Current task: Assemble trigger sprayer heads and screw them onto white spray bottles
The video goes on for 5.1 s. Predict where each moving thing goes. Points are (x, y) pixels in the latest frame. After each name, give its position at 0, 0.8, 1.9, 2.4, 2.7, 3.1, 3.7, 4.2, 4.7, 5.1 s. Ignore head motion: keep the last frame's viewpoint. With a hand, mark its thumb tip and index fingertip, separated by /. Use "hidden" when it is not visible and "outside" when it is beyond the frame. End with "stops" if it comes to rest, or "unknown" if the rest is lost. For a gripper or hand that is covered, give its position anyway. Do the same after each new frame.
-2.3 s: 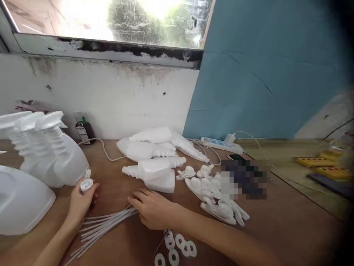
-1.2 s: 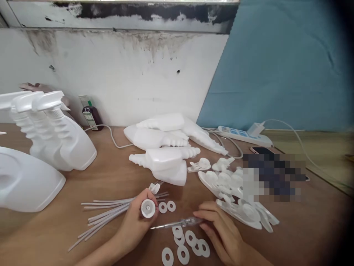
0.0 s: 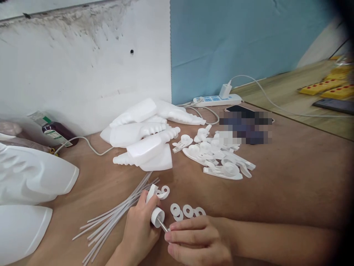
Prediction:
white trigger sprayer head: (155, 211) (153, 205) (154, 202) (153, 201) (150, 196) (150, 198) (148, 197) (149, 201) (151, 205) (151, 205)
clear-handled screwdriver: (167, 231) (189, 206) (191, 217) (190, 214) (180, 226) (185, 209) (179, 185) (181, 187) (178, 184) (175, 183)
left hand: (156, 217)/(159, 214) (162, 210)/(161, 203) (155, 207)/(160, 199) (155, 206)/(159, 198) (154, 199)/(154, 195) (154, 200)/(155, 197) (150, 204)/(152, 199) (152, 205)/(154, 204) (153, 211)/(156, 208) (151, 212)/(156, 207)
right hand: outside (194, 213)/(190, 208) (196, 227)/(194, 227) (192, 230)/(194, 214) (179, 236)/(186, 240) (184, 214)/(187, 208) (185, 183)/(188, 183) (188, 185)/(190, 184) (183, 178)/(186, 177) (181, 174)/(182, 175)

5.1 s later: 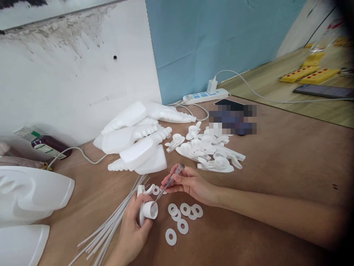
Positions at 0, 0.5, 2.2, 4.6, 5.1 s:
white trigger sprayer head: (148, 208) (150, 208) (187, 171) hidden hidden
clear-handled screwdriver: (169, 183) (170, 183) (207, 229) hidden hidden
white spray bottle: (21, 245) (21, 245) hidden hidden (144, 184)
left hand: (148, 215)/(153, 209) (149, 213)/(155, 205) (196, 176)/(190, 176) unknown
right hand: (173, 174)/(174, 175) (174, 170)/(175, 174) (173, 200)/(167, 197) (172, 209)/(162, 188) (176, 211)/(160, 182)

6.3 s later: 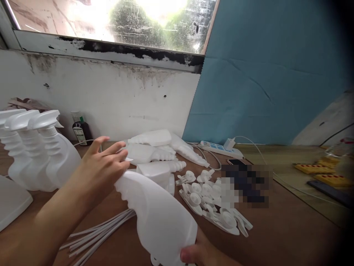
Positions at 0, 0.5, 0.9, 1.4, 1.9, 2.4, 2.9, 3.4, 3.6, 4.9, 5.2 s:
white trigger sprayer head: (113, 153) (128, 175) (143, 197) (167, 234) (160, 220) (149, 227) (147, 228) (146, 227) (146, 227) (143, 231) (143, 228)
white spray bottle: (160, 218) (211, 144) (199, 145) (225, 115) (185, 138) (178, 135) (182, 153) stops
thin white dip tube: hidden hidden hidden (192, 175) (155, 154) (137, 179) (137, 180) (136, 180) (136, 184) (147, 196) (151, 185)
left hand: (110, 168)/(122, 173) (152, 187)/(152, 192) (181, 227)/(189, 203) (187, 240)/(176, 225) (179, 223)/(165, 217) (162, 232)/(153, 231) (160, 233)/(151, 232) (161, 231)/(150, 232) (160, 232)/(151, 232) (156, 237)/(148, 234) (158, 234)/(147, 233)
right hand: (185, 260)/(164, 210) (184, 181)/(191, 152) (166, 198)/(162, 171) (229, 116)/(212, 127) (187, 149)/(195, 140) (179, 146)/(186, 135) (167, 189)/(162, 166) (160, 199)/(150, 176) (159, 199)/(149, 174) (146, 223)/(143, 230) (148, 213)/(146, 222)

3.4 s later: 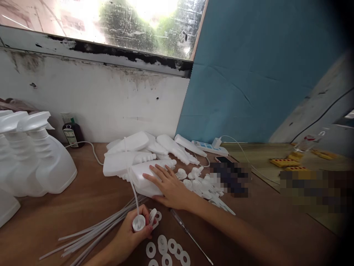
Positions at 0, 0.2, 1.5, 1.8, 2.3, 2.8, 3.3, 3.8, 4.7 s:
clear-handled screwdriver: (186, 231) (186, 231) (186, 231) (186, 231) (186, 231) (186, 231) (186, 231) (186, 231) (173, 219)
white trigger sprayer head: (142, 222) (142, 222) (139, 226) (140, 223) (141, 221) (141, 221) (148, 232) (145, 230) (145, 229)
thin white dip tube: (131, 180) (132, 182) (143, 194) (146, 183) (151, 170) (150, 170) (158, 189) (101, 230) hidden
left hand: (156, 224)/(146, 227) (155, 225)/(146, 226) (152, 230)/(144, 228) (154, 227)/(143, 228) (151, 227)/(144, 229) (155, 227)/(145, 229) (156, 237)/(147, 234) (155, 233)/(148, 234) (156, 234)/(147, 235)
right hand: (155, 196)/(145, 175) (153, 197)/(144, 173) (142, 218)/(140, 224) (143, 209)/(143, 217) (142, 202)/(142, 212) (143, 202)/(143, 210) (154, 184)/(155, 196) (137, 202)/(141, 204) (186, 229)/(171, 212)

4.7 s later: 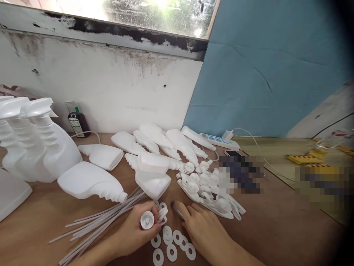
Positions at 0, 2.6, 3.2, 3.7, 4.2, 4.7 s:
clear-handled screwdriver: (179, 212) hidden hidden (176, 204) (177, 214) (173, 224)
white trigger sprayer head: (150, 219) (152, 227) (152, 227) (151, 227) (154, 242) (152, 225)
left hand: (161, 226)/(152, 226) (161, 227)/(159, 230) unknown

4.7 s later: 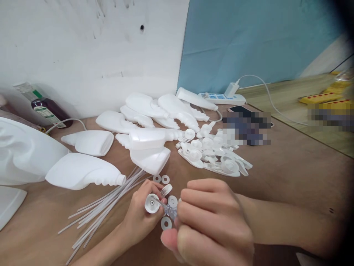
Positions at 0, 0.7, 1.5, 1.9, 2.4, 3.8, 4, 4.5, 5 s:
clear-handled screwdriver: (170, 211) (173, 192) (164, 202) (169, 192) (172, 213) (170, 205) (169, 217) (164, 193) (169, 193)
white trigger sprayer head: (154, 202) (158, 212) (155, 206) (156, 208) (155, 205) (157, 207) (154, 203) (154, 204) (157, 209)
right hand: (161, 224)/(205, 251) (169, 163)/(195, 178) (169, 195)/(198, 221) (170, 170)/(198, 183) (167, 215)/(207, 245) (170, 206)/(207, 234) (169, 223)/(204, 258) (169, 175)/(198, 194) (172, 169)/(202, 186)

